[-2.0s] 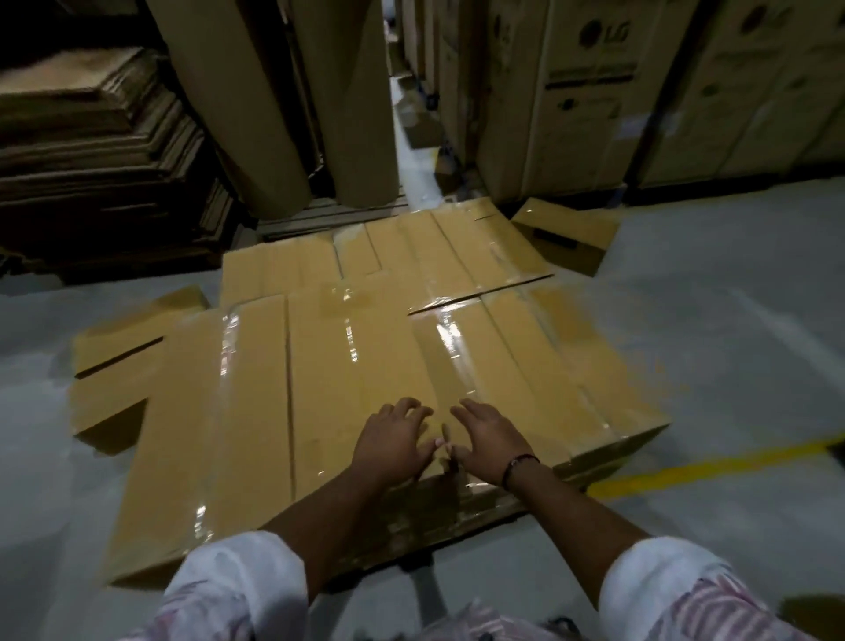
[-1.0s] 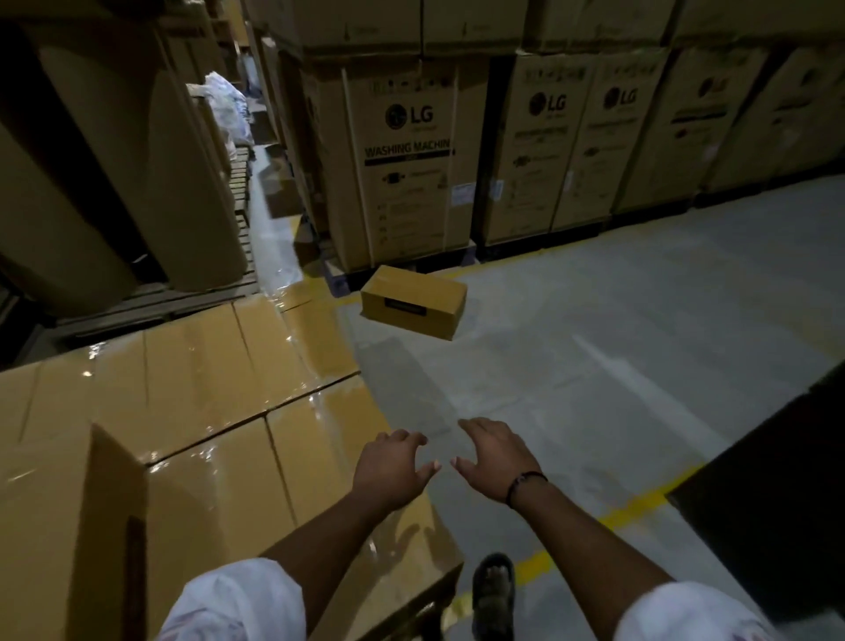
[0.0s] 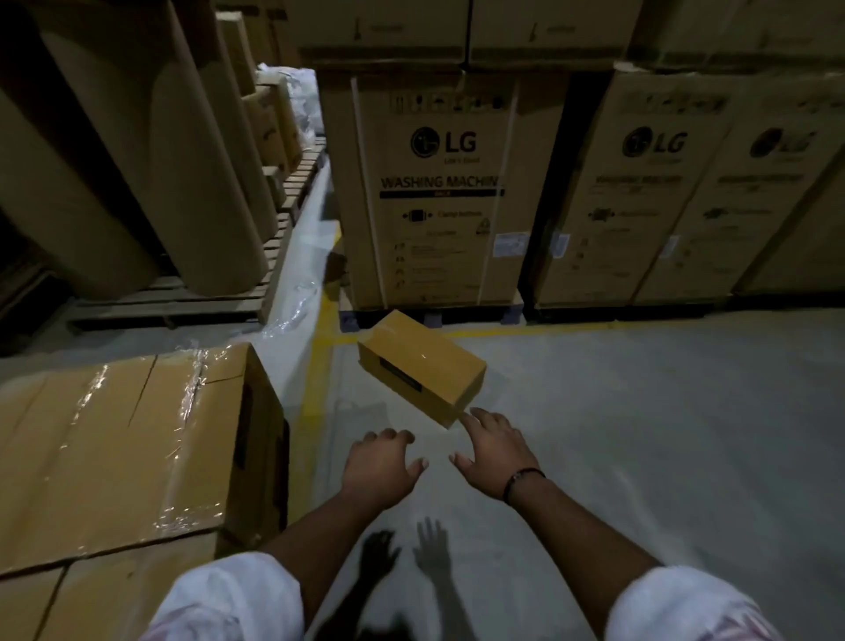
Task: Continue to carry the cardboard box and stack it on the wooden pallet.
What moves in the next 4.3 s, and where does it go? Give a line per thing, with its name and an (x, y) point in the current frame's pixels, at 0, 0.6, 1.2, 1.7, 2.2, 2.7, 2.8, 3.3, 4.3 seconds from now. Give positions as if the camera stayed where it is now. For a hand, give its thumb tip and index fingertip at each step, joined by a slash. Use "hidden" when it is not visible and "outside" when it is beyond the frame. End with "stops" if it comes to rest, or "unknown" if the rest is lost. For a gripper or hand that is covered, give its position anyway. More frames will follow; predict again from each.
taped brown cardboard box: (421, 365) (421, 365) (421, 365) (416, 359) (409, 345) (287, 358) (242, 399) outside outside
left hand: (428, 457)/(411, 435) (418, 346)/(401, 348) (414, 331)/(393, 337) (425, 358)/(404, 359) (414, 319)/(382, 340) (308, 336)/(230, 364) (271, 368)/(175, 412) (47, 619)/outside unknown
right hand: (453, 451)/(463, 415) (450, 338)/(448, 320) (433, 316)/(426, 308) (426, 344)/(420, 333) (404, 323)/(398, 318) (291, 330)/(273, 313) (254, 360)/(231, 343) (16, 597)/outside outside

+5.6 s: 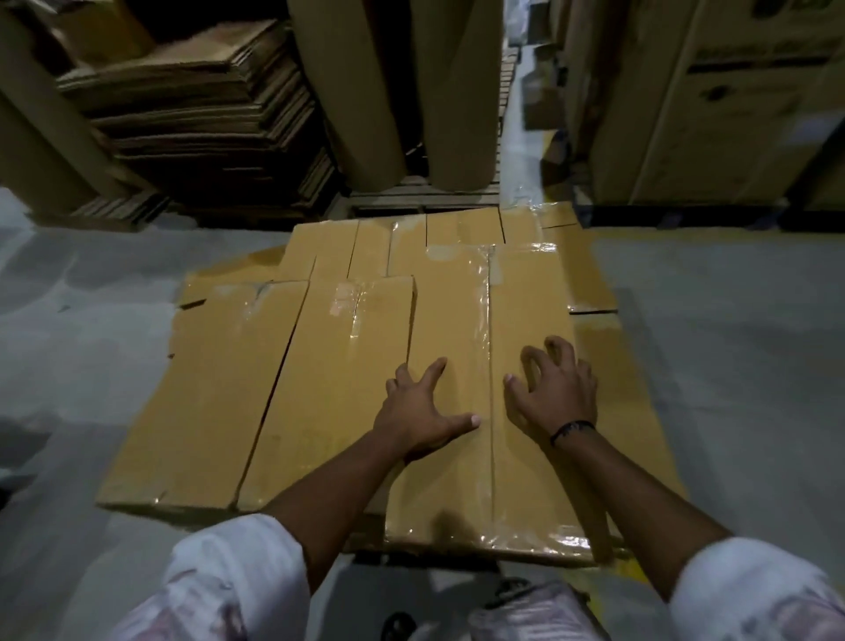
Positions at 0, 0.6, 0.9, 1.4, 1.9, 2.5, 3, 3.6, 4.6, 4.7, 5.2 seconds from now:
taped brown cardboard box: (491, 386) (484, 392) (480, 394) (484, 391) (491, 378) (484, 363) (481, 358) (480, 360) (476, 363) (474, 364) (469, 360)
left hand: (481, 419)/(441, 356) (450, 420)/(424, 365) (442, 424)/(424, 381) (421, 497)/(420, 414) (396, 542)/(419, 445) (397, 522)/(414, 442) (409, 518)/(410, 445) (426, 469)/(400, 446) (399, 510)/(407, 464) (400, 499)/(408, 461) (392, 510)/(399, 500)
right hand: (509, 378)/(525, 355) (484, 384)/(504, 353) (481, 399)/(499, 364) (477, 438)/(497, 394) (464, 526)/(493, 451) (492, 527)/(490, 463) (492, 527)/(500, 462) (505, 529)/(511, 465) (515, 531)/(516, 481) (516, 530)/(517, 480) (540, 534)/(521, 481)

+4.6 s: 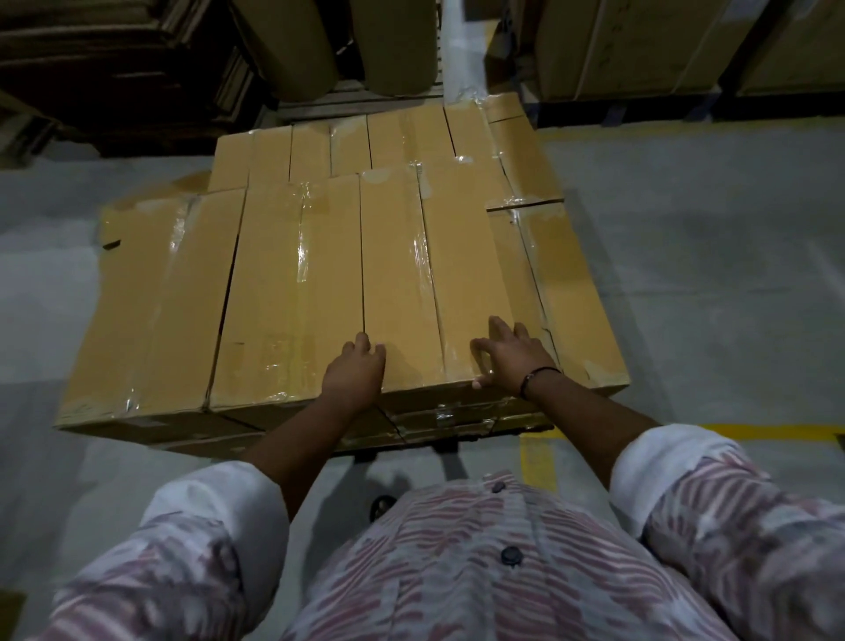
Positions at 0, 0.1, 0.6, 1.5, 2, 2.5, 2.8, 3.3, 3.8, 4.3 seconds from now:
left hand: (372, 386)/(374, 346) (371, 376)/(375, 344) (365, 386)/(371, 378) (434, 397)/(410, 381) outside outside outside outside outside outside
right hand: (477, 386)/(476, 347) (478, 385)/(477, 347) (499, 386)/(481, 346) (517, 445)/(530, 399) outside outside outside outside outside outside

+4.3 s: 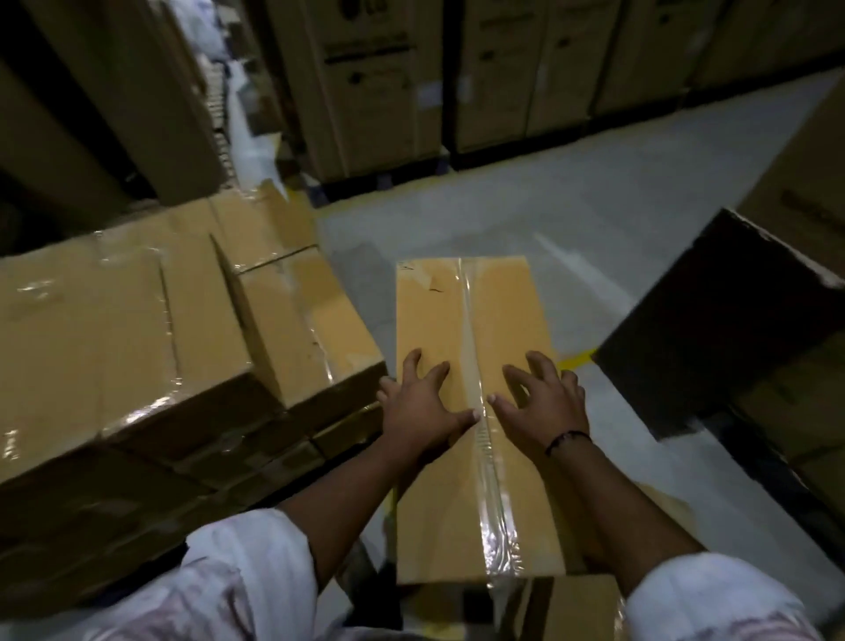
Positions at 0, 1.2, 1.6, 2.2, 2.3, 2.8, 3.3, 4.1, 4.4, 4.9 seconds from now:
taped brown cardboard box: (478, 403) (269, 250) (268, 250) (262, 253) (261, 255) (259, 260) (258, 259) (258, 258) (260, 258) (276, 253)
left hand: (474, 407)/(441, 356) (277, 270)/(249, 250) (277, 285)/(251, 270) (258, 364)/(246, 314) (255, 375)/(243, 321) (255, 372)/(237, 326) (254, 369)/(238, 324) (254, 369)/(238, 325) (259, 365)/(240, 327) (326, 297)/(308, 274)
right hand: (486, 392)/(499, 367) (293, 261)/(300, 248) (300, 272)/(300, 256) (302, 305)/(305, 282) (304, 314)/(305, 291) (325, 336)/(315, 309) (327, 333)/(316, 309) (324, 332)/(315, 310) (323, 335)/(316, 311) (341, 291)/(342, 275)

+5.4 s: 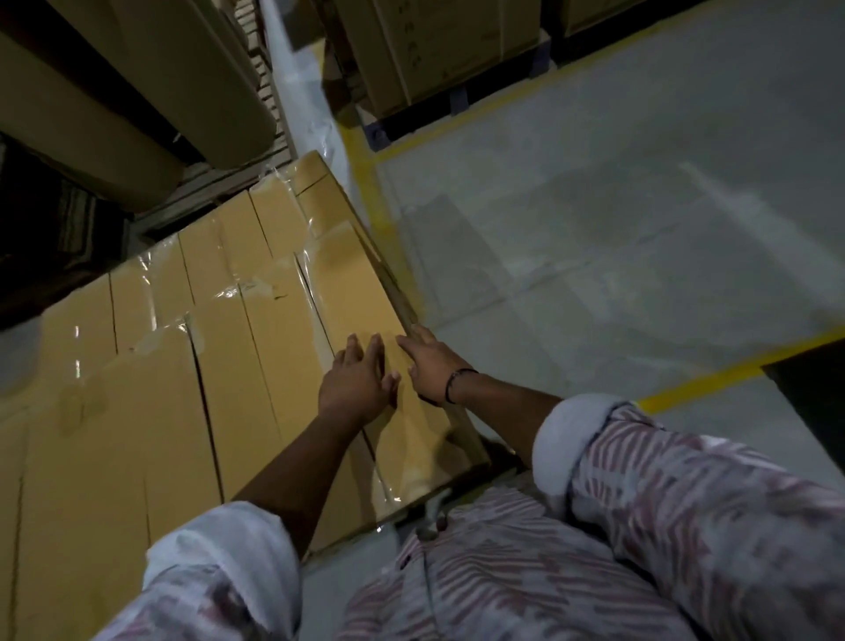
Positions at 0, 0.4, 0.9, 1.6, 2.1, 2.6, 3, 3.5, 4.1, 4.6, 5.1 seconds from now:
left hand: (397, 370)/(373, 331) (407, 382)/(378, 338) (407, 481)/(374, 436) (370, 572)/(370, 512) (295, 608)/(290, 550) (283, 636)/(250, 583) (339, 619)/(310, 555) (366, 594)/(321, 532) (333, 445)/(309, 412) (335, 434)/(303, 396) (350, 576)/(321, 521)
right hand: (413, 365)/(399, 335) (408, 377)/(395, 334) (425, 443)/(432, 391) (424, 523)/(431, 494) (379, 603)/(348, 538) (367, 636)/(325, 575) (410, 609)/(378, 521) (370, 584)/(377, 503) (321, 444)/(328, 389) (316, 408)/(325, 362) (394, 552)/(376, 506)

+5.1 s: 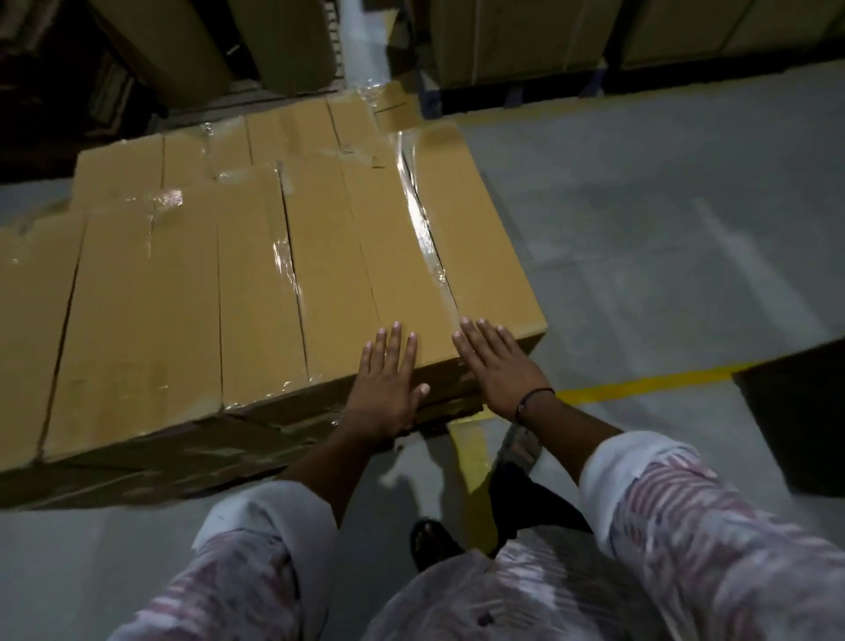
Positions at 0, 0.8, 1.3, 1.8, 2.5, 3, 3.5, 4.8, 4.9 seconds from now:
taped brown cardboard box: hidden outside outside outside outside (806, 413) (715, 217) outside outside
left hand: (428, 382)/(410, 332) (539, 512)/(529, 443) outside outside outside/(825, 616) (843, 406)/(788, 329) (733, 186)/(685, 153) outside outside
right hand: (475, 365)/(462, 330) (588, 555)/(610, 508) outside outside outside (836, 397)/outside (732, 187)/(749, 167) outside outside

